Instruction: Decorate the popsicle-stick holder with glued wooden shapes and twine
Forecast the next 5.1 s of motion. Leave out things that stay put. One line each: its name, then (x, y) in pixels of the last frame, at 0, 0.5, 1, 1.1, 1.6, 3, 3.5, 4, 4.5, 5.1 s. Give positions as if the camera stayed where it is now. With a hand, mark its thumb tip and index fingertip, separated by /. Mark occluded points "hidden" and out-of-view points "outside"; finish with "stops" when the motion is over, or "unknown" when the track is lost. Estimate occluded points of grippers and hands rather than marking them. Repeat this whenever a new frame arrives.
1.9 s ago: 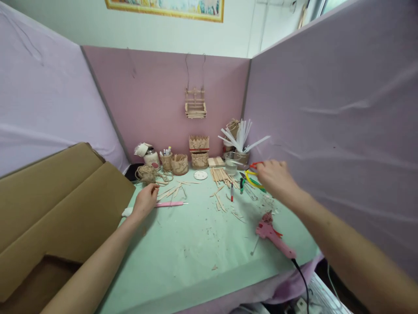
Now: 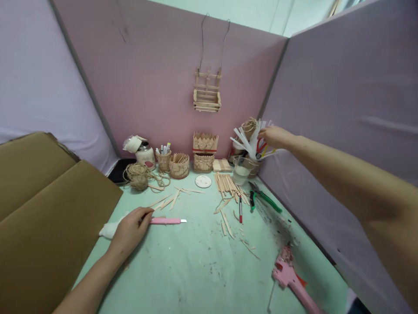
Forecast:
pink craft knife: (167, 221) (167, 221) (167, 221) (167, 221) (167, 221) (167, 221) (164, 222) (166, 213) (163, 213) (157, 208)
thin wooden stick: hidden hidden (241, 188) (242, 178) (244, 156) (176, 175) hidden hidden hidden hidden
left hand: (152, 213)/(154, 212) (153, 212)/(156, 209) (151, 218)/(156, 214) (151, 218)/(156, 215) (149, 221)/(154, 218) (129, 216)/(137, 208) (152, 230)/(158, 228) (163, 228)/(170, 232) (158, 221)/(163, 235) (156, 221)/(161, 227)

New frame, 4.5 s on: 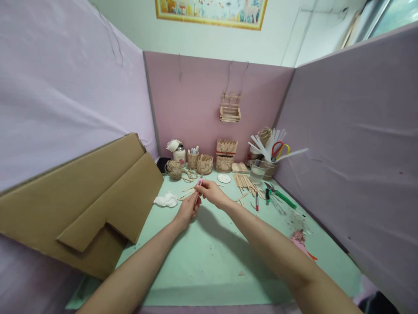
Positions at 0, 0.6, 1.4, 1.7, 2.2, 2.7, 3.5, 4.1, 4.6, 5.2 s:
pink craft knife: (199, 188) (195, 185) (194, 160) (194, 152) stops
smaller cardboard sheet: (123, 201) (123, 201) (123, 201) (123, 201) (123, 201) (123, 201) (134, 198) (120, 182) (165, 197) (204, 209)
left hand: (198, 190)/(199, 202) (196, 191)/(198, 196) (196, 201)/(196, 191) (198, 200)/(202, 200) (173, 199)/(169, 191) (126, 222)/(124, 207) (108, 219)/(101, 203) (73, 250)/(55, 220) unknown

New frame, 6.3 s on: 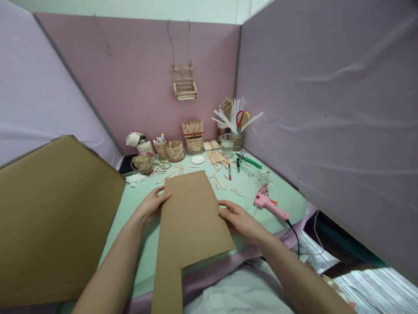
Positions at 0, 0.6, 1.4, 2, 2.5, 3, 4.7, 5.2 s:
smaller cardboard sheet: (191, 220) (196, 215) (176, 224) (224, 202) (209, 204) (208, 192) (204, 195) (204, 195)
pink hot glue gun: (269, 204) (274, 197) (276, 193) (274, 192) (277, 194) stops
left hand: (174, 193)/(170, 186) (179, 194)/(174, 187) (163, 194)/(156, 186) (200, 180)/(194, 173) (189, 187)/(183, 182) (187, 183)/(183, 178) (182, 191)/(182, 186) (180, 192)/(181, 187)

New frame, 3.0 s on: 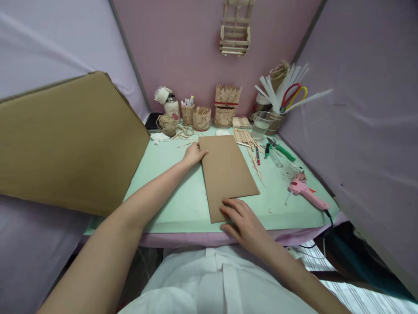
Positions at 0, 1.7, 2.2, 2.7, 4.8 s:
left hand: (208, 153)/(204, 147) (201, 159)/(202, 154) (199, 160)/(201, 155) (200, 158)/(201, 153) (208, 169)/(215, 169)

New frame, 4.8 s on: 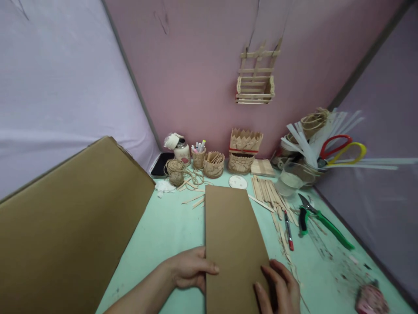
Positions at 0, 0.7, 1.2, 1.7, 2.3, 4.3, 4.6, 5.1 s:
red and yellow scissors: (336, 154) (336, 154) (336, 154) (328, 150) (346, 135) (255, 302) (254, 305) outside
smaller cardboard sheet: (235, 246) (196, 197) (196, 221) (207, 234) (204, 238) (165, 232) (162, 234) (164, 242)
left hand: (218, 273)/(227, 261) (186, 229)/(192, 218) (174, 244)/(181, 235) (177, 257)/(191, 247) (176, 258)/(193, 246) (218, 250)/(211, 239) (216, 253)/(212, 243) (217, 260)/(213, 252)

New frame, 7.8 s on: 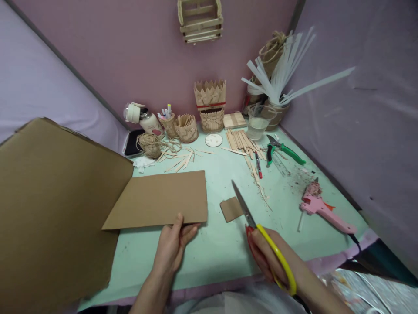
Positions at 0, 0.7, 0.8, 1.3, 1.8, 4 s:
red and yellow scissors: (253, 227) (279, 217) (272, 214) (240, 218) (234, 221) (246, 231)
small square cardboard piece: (232, 208) (235, 205) (233, 199) (213, 193) (210, 201) (221, 213)
left hand: (183, 213)/(186, 212) (236, 210)/(232, 202) (233, 197)/(228, 198) (220, 191)/(214, 186) (217, 196)/(214, 193) (230, 209)/(228, 210)
right hand: (248, 228)/(258, 259) (279, 222)/(262, 228) (273, 220)/(256, 224) (239, 228)/(235, 231) (232, 233)/(229, 236) (242, 241)/(246, 251)

